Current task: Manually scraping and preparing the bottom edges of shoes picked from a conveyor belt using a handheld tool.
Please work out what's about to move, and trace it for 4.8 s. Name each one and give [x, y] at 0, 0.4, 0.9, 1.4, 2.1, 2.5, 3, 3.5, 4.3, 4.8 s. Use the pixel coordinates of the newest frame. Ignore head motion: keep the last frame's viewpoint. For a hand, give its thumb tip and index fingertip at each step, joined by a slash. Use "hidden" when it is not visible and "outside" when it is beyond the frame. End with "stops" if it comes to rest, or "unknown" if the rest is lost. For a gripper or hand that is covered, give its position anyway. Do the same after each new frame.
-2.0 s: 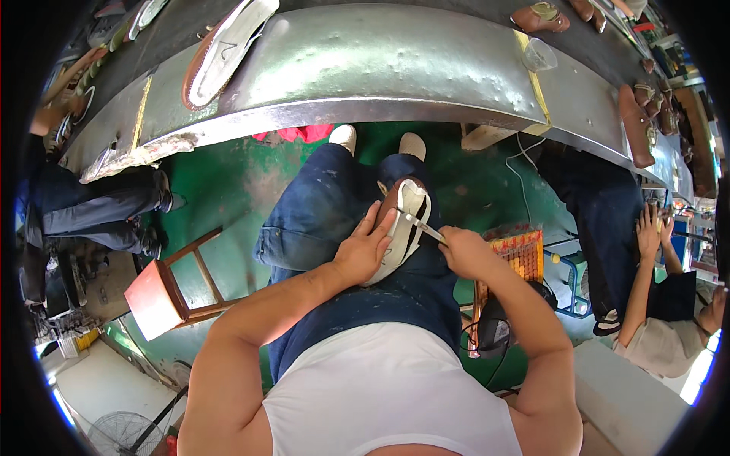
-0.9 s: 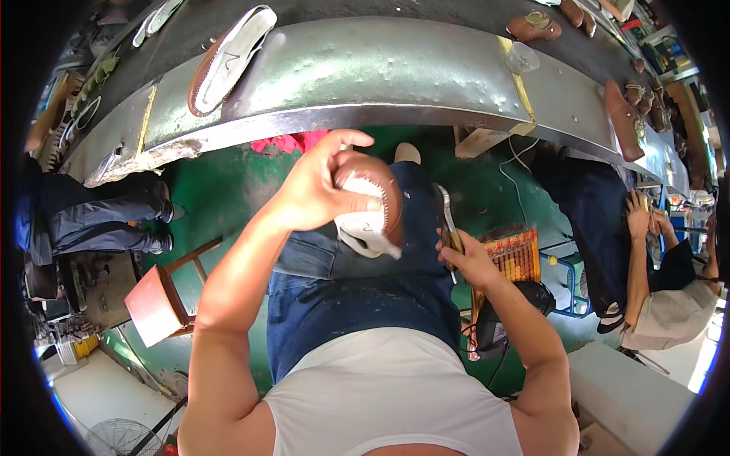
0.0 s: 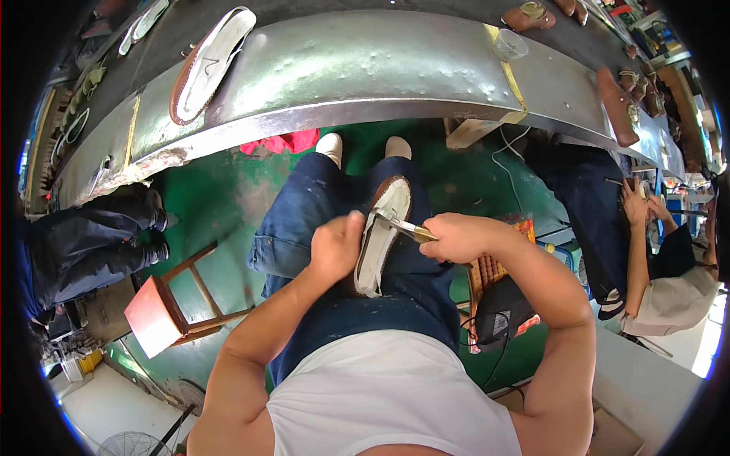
metal lasting pliers with yellow handles: [411, 229] [389, 233] [405, 243] [397, 209] [391, 254] [404, 268] [407, 284] [389, 242] [405, 226] [410, 224]
brown leather shoe with white underside: [381, 235] [368, 230] [376, 231] [376, 233] [373, 235] [377, 236] [383, 234] [374, 231] outside outside
left hand: [368, 223]/[360, 230] [353, 206]/[369, 204] [375, 207]/[381, 202] [384, 214]/[380, 212] [382, 213]/[383, 212] [377, 241]/[370, 208] [375, 266]/[357, 224] [373, 273]/[350, 221] [322, 0]/outside [238, 21]/[241, 22]
right hand: [425, 253]/[435, 249] [397, 256]/[406, 254] [406, 252]/[401, 265] [408, 226]/[419, 233] [413, 269]/[409, 247] [420, 284]/[421, 274] [424, 298]/[424, 304] [403, 255]/[410, 252] [413, 238]/[413, 251] [417, 233]/[413, 244]

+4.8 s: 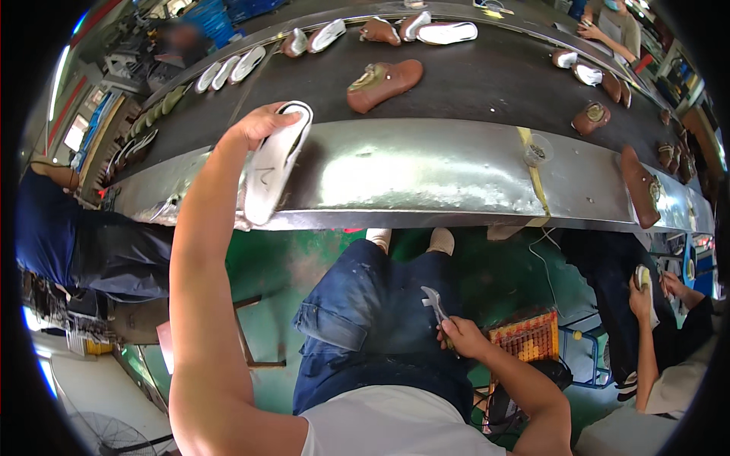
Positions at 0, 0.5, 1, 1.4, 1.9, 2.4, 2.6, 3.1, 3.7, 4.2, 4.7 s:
metal lasting pliers with yellow handles: [439, 312] [435, 313] [413, 308] [415, 303] [432, 304] [412, 259] [406, 257] [445, 280] [448, 317] [416, 332] [420, 333]
brown leather shoe with white underside: [275, 162] [379, 309] [386, 311] [387, 310] [394, 309] [399, 317] [401, 316] [405, 314] [411, 313] [416, 316] [420, 315]
left hand: [300, 116]/[303, 114] [381, 289]/[374, 254] [383, 284]/[384, 258] [383, 282]/[387, 261] [400, 286]/[400, 253] [403, 307]/[406, 277] [405, 317]/[405, 278] [390, 306]/[394, 297] [399, 334]/[396, 300] [406, 343]/[403, 304] [402, 344]/[395, 301]
right hand: [444, 322]/[440, 331] [433, 338]/[435, 332] [410, 326]/[410, 332] [417, 319]/[423, 309] [433, 325]/[436, 325] [406, 290]/[414, 266] [403, 306]/[416, 269] [415, 305]/[426, 295] [452, 341]/[456, 327] [436, 342]/[439, 335] [439, 349]/[442, 339]

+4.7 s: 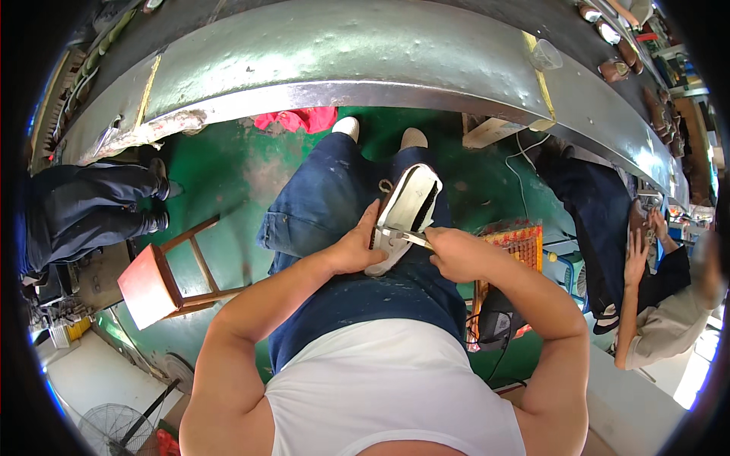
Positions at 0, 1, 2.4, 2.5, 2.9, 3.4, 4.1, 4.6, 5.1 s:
metal lasting pliers with yellow handles: [408, 237] [416, 212] [394, 219] [395, 227] [456, 214] [437, 228] [419, 231] [425, 234] [415, 229]
brown leather shoe with white underside: [404, 218] [397, 215] [391, 215] [389, 214] [376, 181] [387, 216] [395, 219] stops
left hand: [387, 250]/[376, 200] [379, 212]/[379, 191] [376, 238]/[360, 209] [381, 246]/[361, 209] [367, 187]/[341, 141] [391, 223]/[376, 187] [376, 222]/[370, 200] [392, 239]/[373, 189] [387, 229]/[383, 192]
right hand: [431, 256]/[433, 244] [431, 234]/[434, 218] [402, 239]/[413, 242] [403, 242]/[414, 244] [454, 218]/[445, 227] [440, 258]/[439, 251] [444, 254]/[449, 244] [445, 247]/[444, 220] [410, 250]/[412, 258]

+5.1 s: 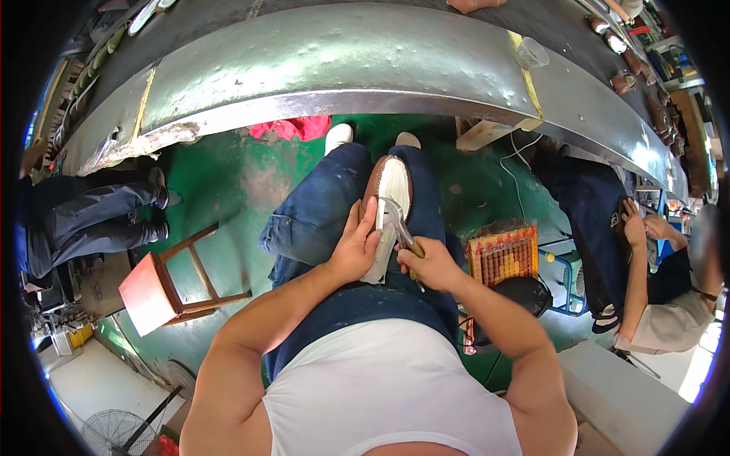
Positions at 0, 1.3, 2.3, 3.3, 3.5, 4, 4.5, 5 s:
metal lasting pliers with yellow handles: [404, 234] [403, 235] [467, 179] [567, 82] [569, 85] [566, 95] stops
brown leather shoe with white underside: [386, 219] [387, 223] [336, 110] outside outside outside stops
left hand: [376, 234]/[371, 197] [376, 252]/[355, 208] [302, 93]/[358, 92] outside outside outside outside outside
right hand: [400, 255]/[402, 262] [411, 251]/[424, 249] [468, 199]/[463, 206] [564, 92]/[577, 94] [567, 96]/[580, 97] [565, 106]/[578, 104] stops

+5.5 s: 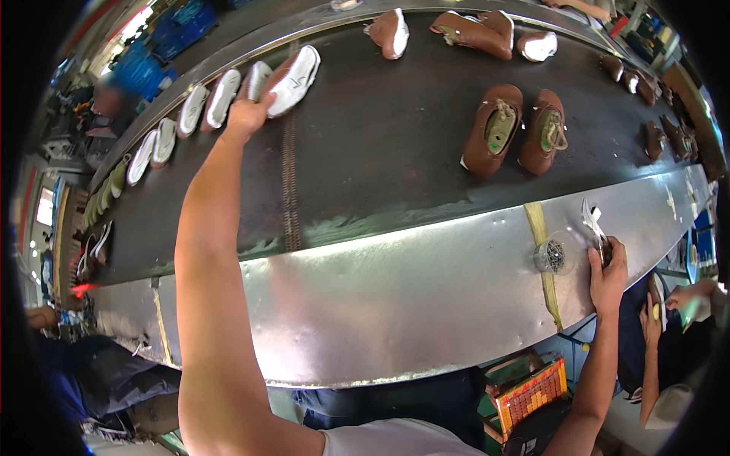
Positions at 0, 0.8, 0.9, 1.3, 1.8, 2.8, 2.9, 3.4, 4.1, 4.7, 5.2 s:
metal lasting pliers with yellow handles: [597, 231] [590, 254] [572, 288] [454, 413] [426, 425] [410, 404] [417, 406] [429, 380] [450, 386] [422, 415] [434, 394]
brown leather shoe with white underside: [290, 82] [274, 329] [275, 323] [319, 406] outside [385, 446] [384, 445] [393, 439] [410, 428] [406, 416] [407, 429]
brown leather shoe with white underside: [253, 85] [213, 291] [217, 302] stops
left hand: [275, 97]/[254, 109] [269, 336]/[227, 296] [282, 307]/[241, 264] [321, 358]/[305, 314] [387, 407]/[381, 379] [377, 392]/[376, 370] [377, 389]/[375, 368] [382, 399]/[386, 358] [411, 428]/[388, 387] [383, 394]/[387, 379] [402, 405]/[394, 382]
right hand: [595, 250]/[609, 239] [580, 277]/[593, 260] [560, 311]/[567, 291] [448, 431]/[443, 415] [434, 448]/[428, 433] [423, 418]/[426, 407] [429, 422]/[432, 410] [412, 404]/[431, 390] [447, 412]/[452, 396] [442, 428]/[441, 417] [447, 408]/[450, 399]

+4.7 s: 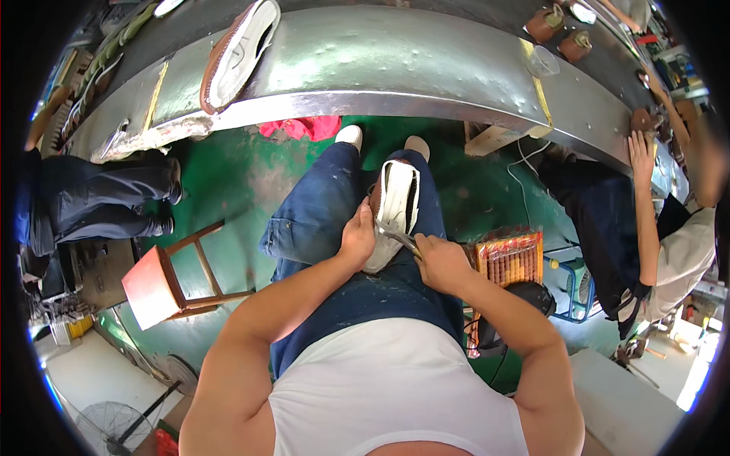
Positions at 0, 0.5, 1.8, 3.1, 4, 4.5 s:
metal lasting pliers with yellow handles: [403, 238] [419, 214] [430, 212] [454, 202] [452, 220] [417, 229]
brown leather shoe with white underside: [392, 214] [398, 212] [383, 207] [377, 222] [383, 223] [398, 224]
left hand: [364, 204]/[368, 200] [383, 217]/[380, 188] [355, 237]/[354, 185] [349, 242]/[357, 214] [398, 199]/[397, 190] [387, 221]/[384, 221]
right hand: [422, 260]/[424, 244] [430, 236]/[435, 225] [450, 234]/[448, 208] [466, 227]/[472, 234] [451, 244]/[445, 241] [429, 256]/[431, 246]

